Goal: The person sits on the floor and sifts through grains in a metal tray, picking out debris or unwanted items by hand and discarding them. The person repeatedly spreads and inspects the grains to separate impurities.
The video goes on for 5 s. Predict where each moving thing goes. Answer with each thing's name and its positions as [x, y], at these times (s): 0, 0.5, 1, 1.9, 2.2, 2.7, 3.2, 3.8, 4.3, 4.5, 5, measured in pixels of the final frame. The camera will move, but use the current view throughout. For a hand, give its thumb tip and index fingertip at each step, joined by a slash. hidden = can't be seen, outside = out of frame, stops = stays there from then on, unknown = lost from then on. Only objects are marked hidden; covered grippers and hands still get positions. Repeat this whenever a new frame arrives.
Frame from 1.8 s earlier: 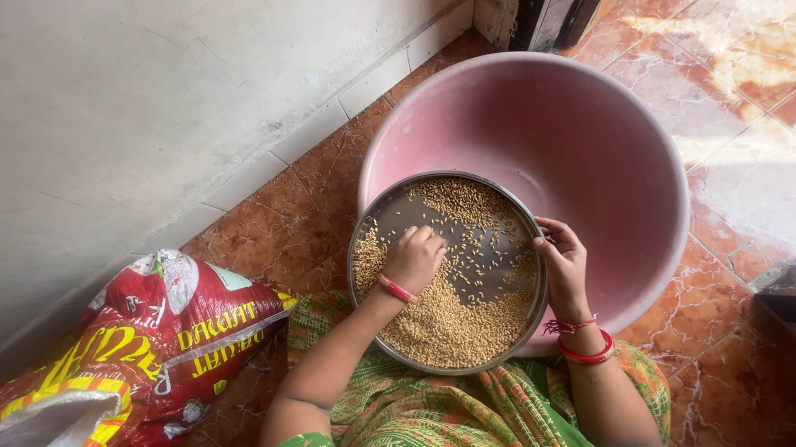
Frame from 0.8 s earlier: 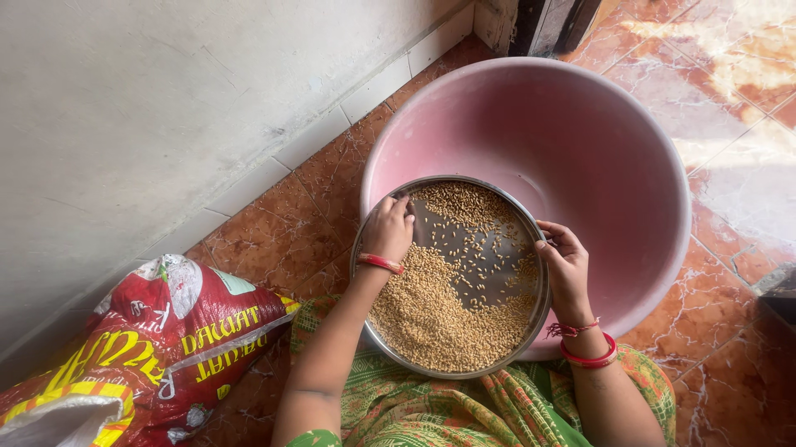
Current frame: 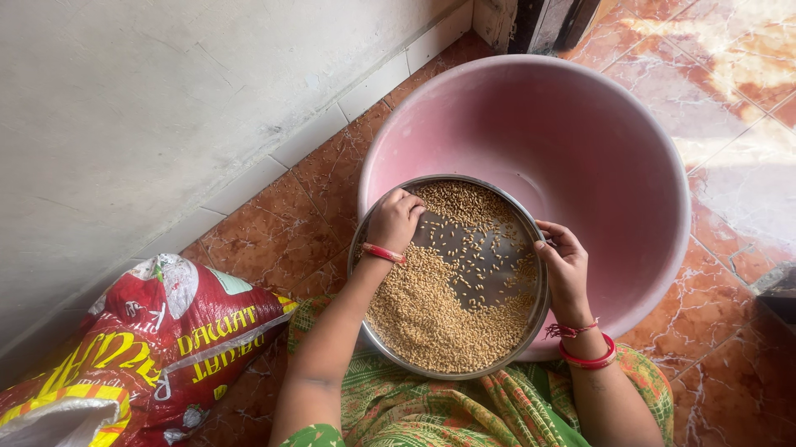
left hand: [423, 208]/[420, 206] [401, 208]/[401, 205] [421, 221]/[417, 225] [476, 258]/[476, 253] [487, 238]/[486, 235] [485, 233]/[487, 233] [480, 245]/[475, 241] [477, 236]/[476, 236] [495, 242]/[493, 241] [500, 242]/[493, 240] [505, 243]/[500, 240]

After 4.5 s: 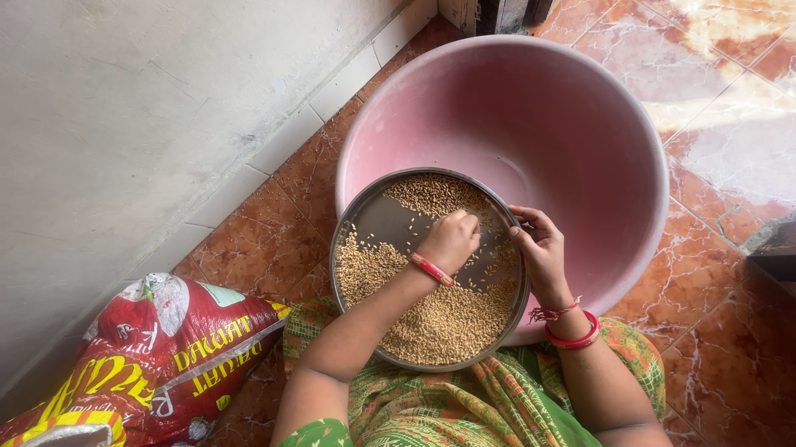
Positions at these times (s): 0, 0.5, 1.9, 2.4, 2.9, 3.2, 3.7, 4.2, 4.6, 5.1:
left hand: [479, 234]/[472, 232] [483, 235]/[478, 232] [454, 261]/[449, 263] [472, 268]/[467, 264] [307, 202]/[294, 179] [459, 230]/[464, 224] [409, 236]/[412, 235] [415, 206]/[411, 199] [444, 277]/[444, 274] [453, 255]/[448, 254]

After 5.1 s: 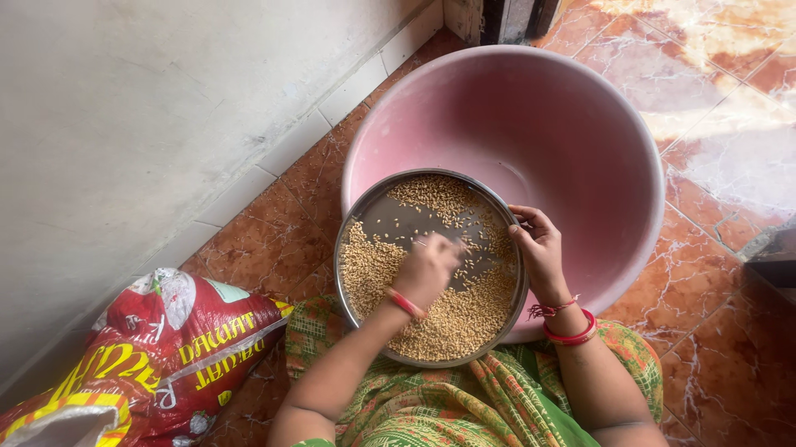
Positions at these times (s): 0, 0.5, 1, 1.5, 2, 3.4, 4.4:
left hand: [454, 257]/[449, 256] [506, 297]/[507, 274] [415, 255]/[421, 254] [365, 248]/[370, 236] [422, 243]/[424, 243] [445, 252]/[441, 252] [460, 261]/[457, 263]

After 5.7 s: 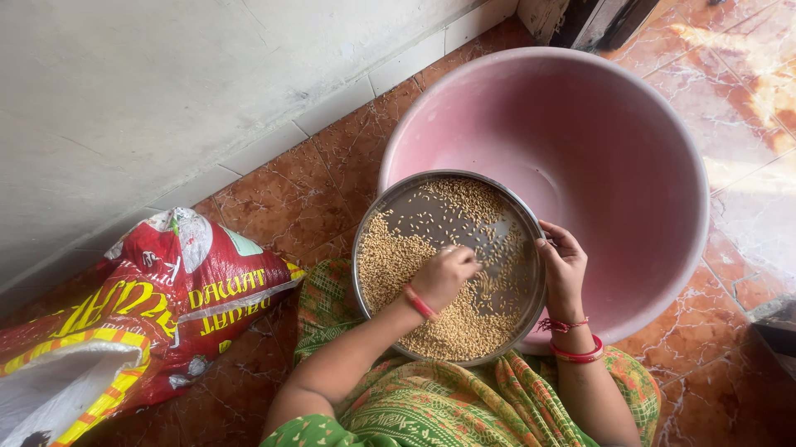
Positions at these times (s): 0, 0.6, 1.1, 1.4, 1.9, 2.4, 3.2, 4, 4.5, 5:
left hand: [479, 267]/[479, 265] [442, 226]/[441, 227] [465, 229]/[459, 229] [506, 225]/[506, 220] [466, 207]/[464, 211] [412, 217]/[408, 217] [420, 200]/[421, 196] [428, 199]/[429, 195] [427, 206]/[423, 207] [429, 214]/[425, 213]

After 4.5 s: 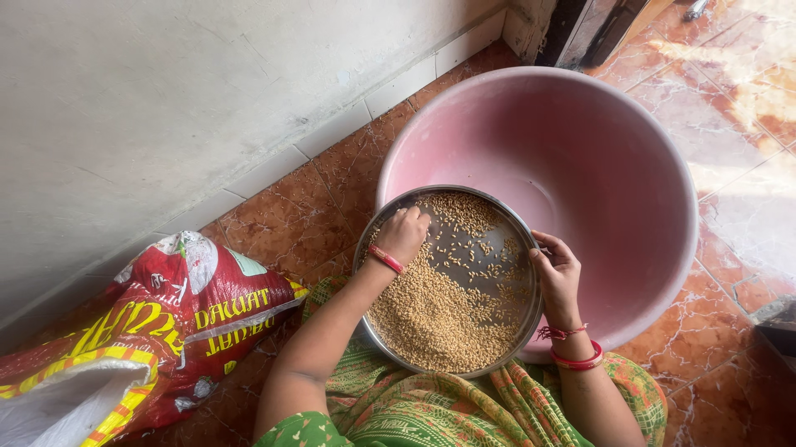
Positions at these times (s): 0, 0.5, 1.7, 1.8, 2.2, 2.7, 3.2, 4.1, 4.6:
left hand: [425, 220]/[421, 221] [427, 228]/[423, 227] [472, 242]/[468, 221] [484, 281]/[487, 262] [426, 235]/[425, 235] [480, 268]/[483, 262] [501, 225]/[502, 213] [444, 212]/[446, 208] [450, 210]/[449, 202]

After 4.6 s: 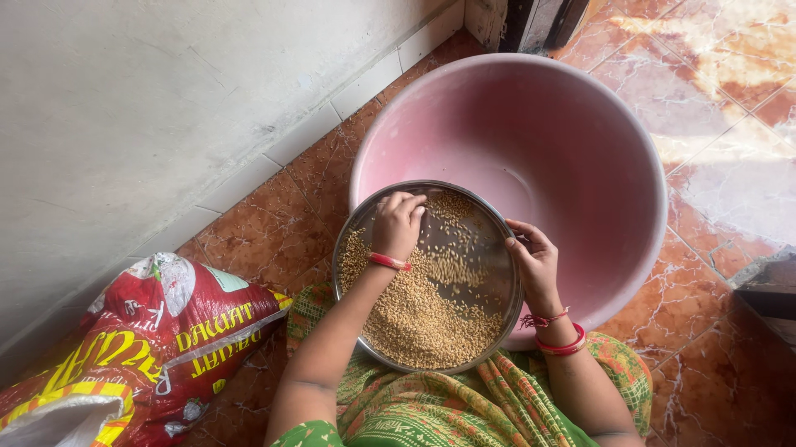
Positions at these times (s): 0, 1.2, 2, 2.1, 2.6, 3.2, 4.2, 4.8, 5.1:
left hand: [428, 209]/[426, 200] [439, 213]/[442, 209] [432, 205]/[435, 204] [445, 206]/[446, 206] [459, 201]/[454, 207] [305, 176]/[301, 175] [462, 278]/[463, 272] [448, 213]/[439, 214] [446, 211]/[439, 211]

